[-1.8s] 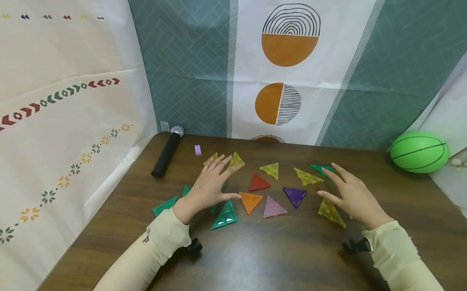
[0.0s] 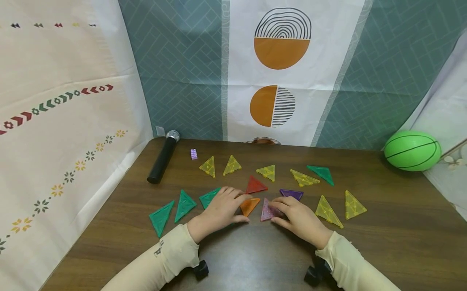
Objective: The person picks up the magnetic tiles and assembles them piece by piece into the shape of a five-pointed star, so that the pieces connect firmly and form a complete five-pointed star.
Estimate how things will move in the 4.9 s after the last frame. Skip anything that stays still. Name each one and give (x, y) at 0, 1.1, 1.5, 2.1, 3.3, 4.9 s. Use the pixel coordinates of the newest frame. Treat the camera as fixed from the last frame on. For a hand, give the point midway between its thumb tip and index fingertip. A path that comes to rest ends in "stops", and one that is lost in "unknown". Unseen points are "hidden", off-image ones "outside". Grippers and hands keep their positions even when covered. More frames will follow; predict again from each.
orange triangular magnetic tile: (250, 206) (256, 208) (258, 207) (259, 206) (260, 206) hidden
purple triangular magnetic tile: (292, 195) (292, 195) (292, 195) (289, 195) (288, 199) (279, 208)
left hand: (249, 210) (252, 215) (258, 216) stops
right hand: (268, 213) (265, 218) (265, 218) (284, 200) (286, 203) (276, 215)

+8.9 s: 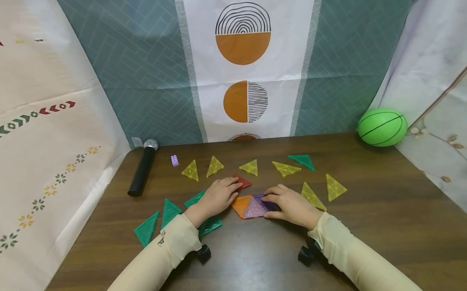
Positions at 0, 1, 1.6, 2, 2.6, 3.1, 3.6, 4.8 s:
left hand: (239, 190) (238, 195) (240, 200) (244, 207) stops
right hand: (261, 209) (261, 209) (261, 209) (261, 208) (273, 187) (279, 175) stops

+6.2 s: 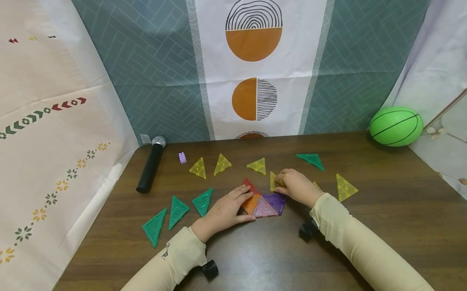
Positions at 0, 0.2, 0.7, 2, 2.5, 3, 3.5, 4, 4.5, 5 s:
yellow right-triangle magnetic tile: (275, 182) (270, 184) (266, 186) (276, 183) (272, 187) (278, 179) (288, 170) stops
left hand: (252, 206) (253, 206) (253, 207) (260, 208) (272, 212) stops
right hand: (273, 187) (268, 188) (266, 190) (275, 190) (273, 189) (278, 183) (287, 173) (271, 164) (255, 170) (262, 173)

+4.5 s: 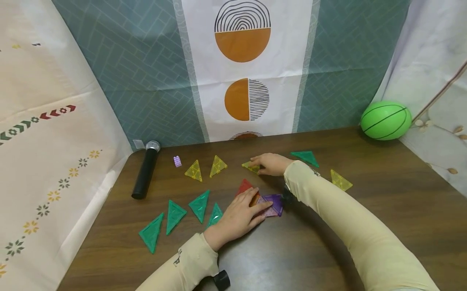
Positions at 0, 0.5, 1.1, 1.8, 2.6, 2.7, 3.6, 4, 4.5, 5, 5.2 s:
small yellow equilateral tile: (252, 167) (258, 171) (263, 180) (263, 184) stops
left hand: (267, 211) (267, 211) (264, 207) (250, 202) (245, 202) (245, 202) (246, 202) (246, 201) (246, 202) (251, 190) (258, 185)
right hand: (251, 170) (257, 172) (265, 183) (265, 189) (268, 200) (268, 200) (269, 200) (268, 200) (269, 200) (274, 185) (279, 178)

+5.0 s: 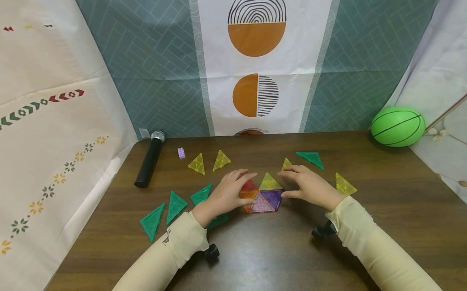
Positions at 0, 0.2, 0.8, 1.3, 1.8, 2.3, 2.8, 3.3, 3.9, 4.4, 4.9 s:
yellow right-triangle magnetic tile: (287, 165) (287, 165) (287, 165) (287, 165) (287, 165) (287, 165) (287, 165) (287, 165) (287, 165) (287, 165) (297, 170)
yellow right-triangle magnetic tile: (344, 184) (344, 184) (344, 184) (344, 184) (343, 187) (339, 188) (332, 194) stops
left hand: (254, 188) (262, 183) (290, 182) (308, 186) (319, 192) (317, 197) (315, 200) (314, 200) (289, 171) (284, 168) (289, 174)
right hand: (278, 185) (284, 178) (309, 172) (326, 177) (336, 185) (332, 188) (324, 192) (320, 192) (320, 168) (315, 159) (308, 162)

